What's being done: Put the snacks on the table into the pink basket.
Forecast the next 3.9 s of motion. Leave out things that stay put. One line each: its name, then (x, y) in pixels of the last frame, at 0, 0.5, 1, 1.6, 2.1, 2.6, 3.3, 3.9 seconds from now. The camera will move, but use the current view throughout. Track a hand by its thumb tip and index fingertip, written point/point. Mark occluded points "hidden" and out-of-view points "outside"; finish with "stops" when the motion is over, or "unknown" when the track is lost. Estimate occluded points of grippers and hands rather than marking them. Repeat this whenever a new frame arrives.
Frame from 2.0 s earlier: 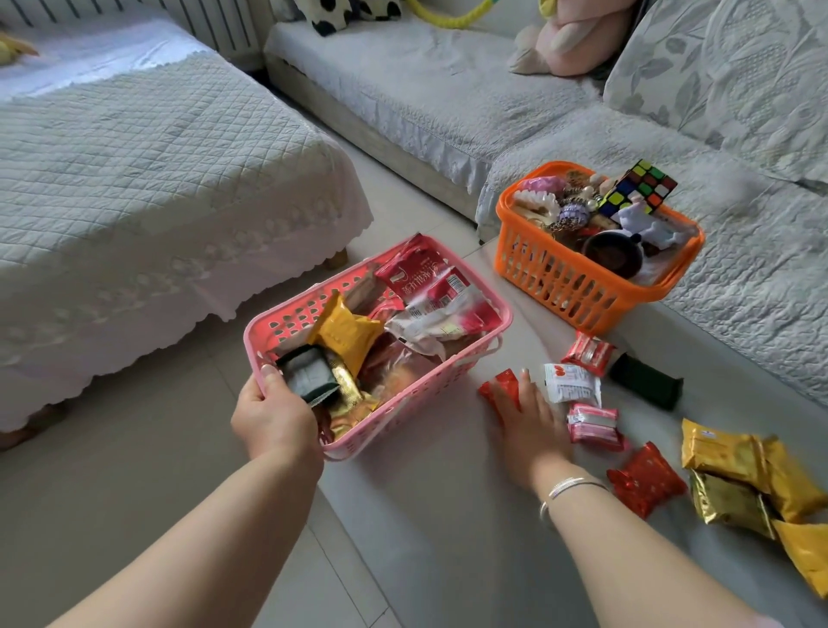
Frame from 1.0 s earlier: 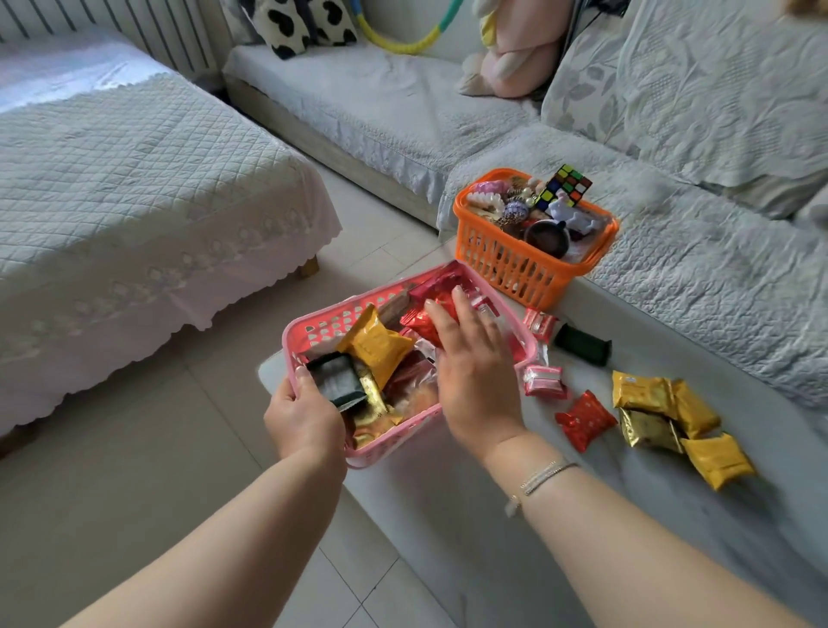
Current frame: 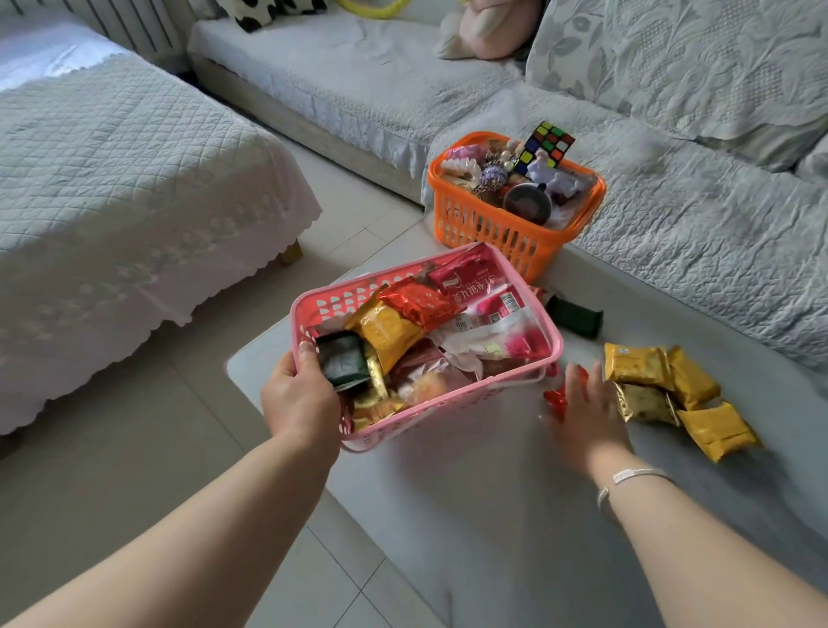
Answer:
pink plastic basket: (424, 347) (424, 357) (420, 378) (392, 351) (383, 323) (384, 344) (372, 359) (364, 323)
shiny red snack packet: (564, 398) (567, 409) (567, 319) (421, 272) stops
pink striped snack packet: hidden hidden hidden hidden (518, 356) (545, 378) (424, 273) (427, 267)
left hand: (302, 338)/(323, 341) (301, 348)/(322, 352) (293, 362)/(311, 365) (264, 347)/(291, 354) (267, 325)/(290, 325) (265, 346)/(290, 348) (243, 351)/(264, 348) (247, 333)/(272, 333)
right hand: (544, 400)/(576, 362) (565, 427)/(558, 397) (556, 359)/(559, 301) (539, 287)/(546, 258) (502, 366)/(535, 333) (549, 395)/(555, 366) (412, 289)/(429, 247) (510, 312)/(523, 270)

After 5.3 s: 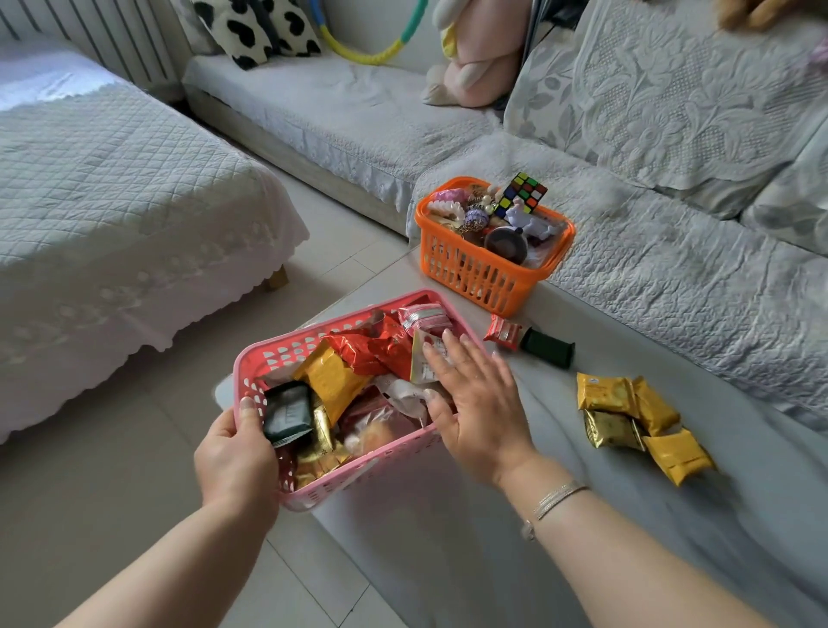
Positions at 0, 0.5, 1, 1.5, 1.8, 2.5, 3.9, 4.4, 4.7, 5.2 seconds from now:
pink plastic basket: (362, 398) (371, 380) (384, 342) (381, 354) (375, 371) (447, 410) (442, 358) (448, 398) (462, 422) (483, 441)
white snack packet with red fruit print: (428, 359) (443, 325) stops
small red and silver snack packet: (505, 333) (505, 333) (498, 323) (500, 351) (538, 340) (357, 366) (372, 358) stops
dark green snack packet: (547, 347) (547, 347) (547, 347) (547, 347) (547, 347) (547, 347) hidden (565, 328) (409, 379) (412, 419)
left hand: (247, 391)/(270, 398) (263, 375)/(277, 376) (284, 339)/(305, 342) (277, 346)/(297, 350) (263, 360)/(284, 363) (318, 382)/(339, 387) (347, 328)/(359, 335) (342, 355)/(354, 365) (347, 375)/(367, 387) (387, 386)/(395, 396)
right hand: (429, 388)/(422, 340) (503, 344)/(515, 312) (486, 345)/(487, 315) (494, 371)/(490, 344) (529, 362)/(528, 334) (335, 408)/(324, 359) (539, 364)/(532, 343) (571, 344)/(574, 302) (443, 423)/(416, 362) (568, 370)/(561, 329)

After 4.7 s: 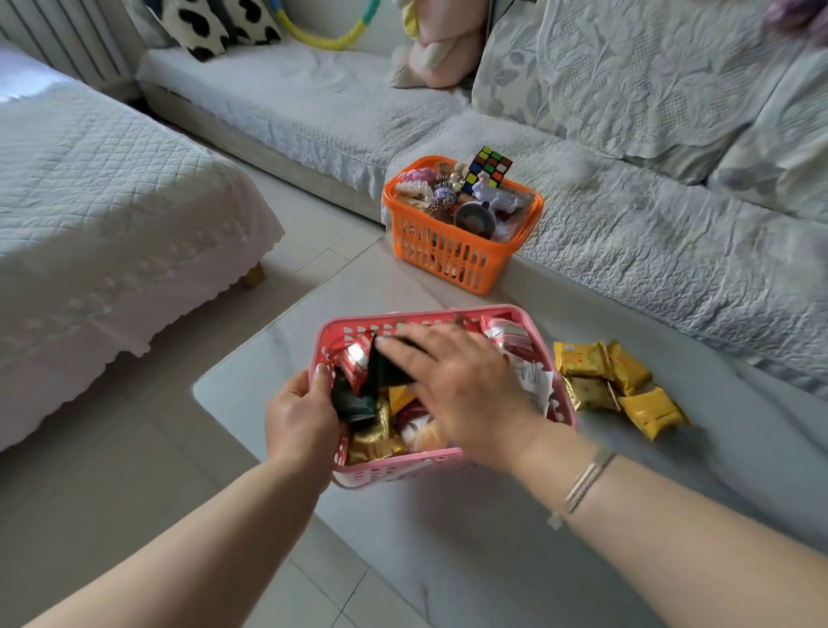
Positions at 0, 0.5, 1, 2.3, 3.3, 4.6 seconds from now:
pink plastic basket: (437, 395) (460, 412) (473, 374) (484, 416) (508, 372) (524, 412)
dark green snack packet: (391, 363) (406, 389) stops
yellow printed snack packet: (582, 359) (582, 359) (583, 359) (401, 354) (452, 336) (452, 336)
yellow snack packet: (652, 412) (652, 412) (652, 412) (652, 412) (641, 425) (419, 416)
left hand: (320, 359)/(341, 369) (361, 366)/(371, 376) (375, 332)/(380, 342) (355, 359)/(371, 366) (412, 317)/(423, 328) (403, 355)/(420, 366)
right hand: (417, 397)/(386, 338) (533, 333)/(526, 295) (538, 361)/(552, 336) (381, 373)/(377, 306) (613, 362)/(625, 333) (470, 437)/(432, 383)

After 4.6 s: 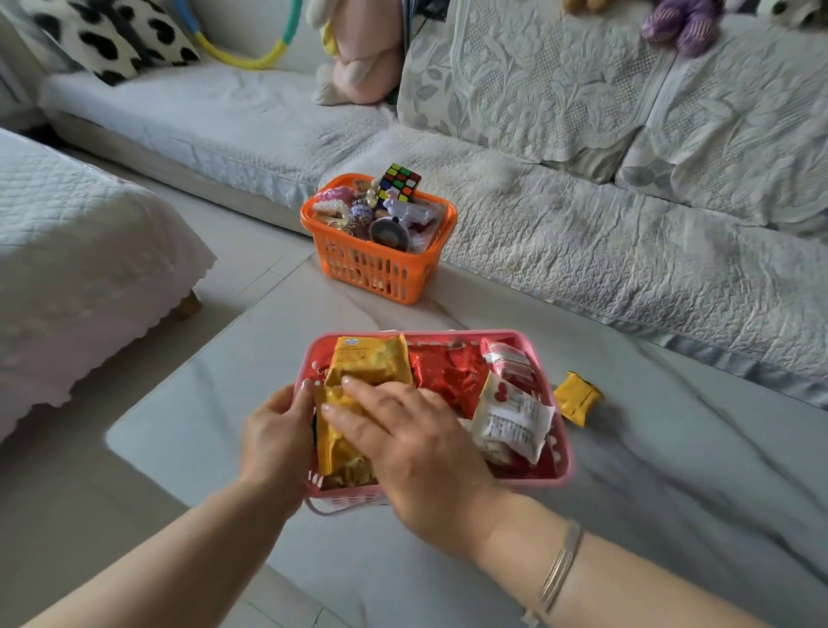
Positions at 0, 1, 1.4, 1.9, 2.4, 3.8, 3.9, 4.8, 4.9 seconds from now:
pink plastic basket: (435, 417) (401, 406) (411, 412) (431, 423) (415, 424) (384, 407) (387, 412) (335, 467) (320, 457)
yellow snack packet: (340, 434) (314, 466) stops
yellow snack packet: (577, 398) (569, 381) (576, 383) (566, 318) (400, 420) (375, 458) stops
gold foil snack packet: hidden (534, 394) (534, 394) (534, 394) (534, 394) (522, 329) (489, 309) (376, 309) (376, 309)
left hand: (313, 376)/(331, 385) (304, 356)/(308, 361) (322, 357)/(324, 363) (332, 368)/(342, 376) (295, 380)/(306, 396) (276, 364)/(283, 368) (275, 367)/(281, 372) (161, 414)/(174, 429) (158, 399)/(167, 417)
right hand: (372, 450)/(333, 402) (547, 385)/(555, 363) (561, 399)/(549, 395) (544, 333)/(547, 308) (354, 503)/(377, 421) (512, 332)/(515, 296) (475, 316)/(473, 274) (422, 375)/(438, 338) (406, 387)/(418, 347)

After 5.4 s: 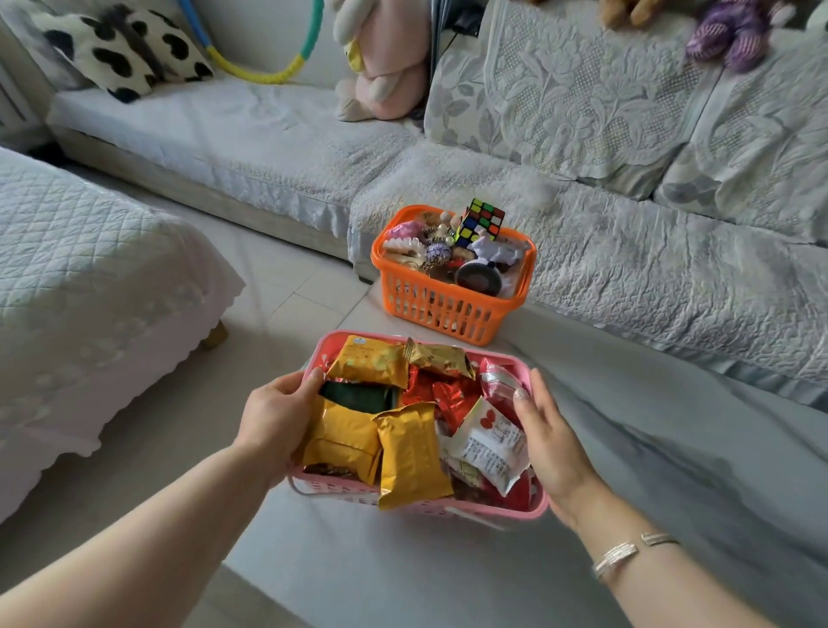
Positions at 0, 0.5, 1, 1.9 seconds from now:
pink plastic basket: (419, 427) (404, 375) (405, 357) (400, 360)
left hand: (322, 361)/(327, 369) (337, 303)/(340, 312) (346, 273)/(352, 289) (380, 239)/(388, 234)
right hand: (519, 387)/(529, 357) (497, 334)/(503, 318) (497, 325)/(508, 312) (517, 284)/(512, 293)

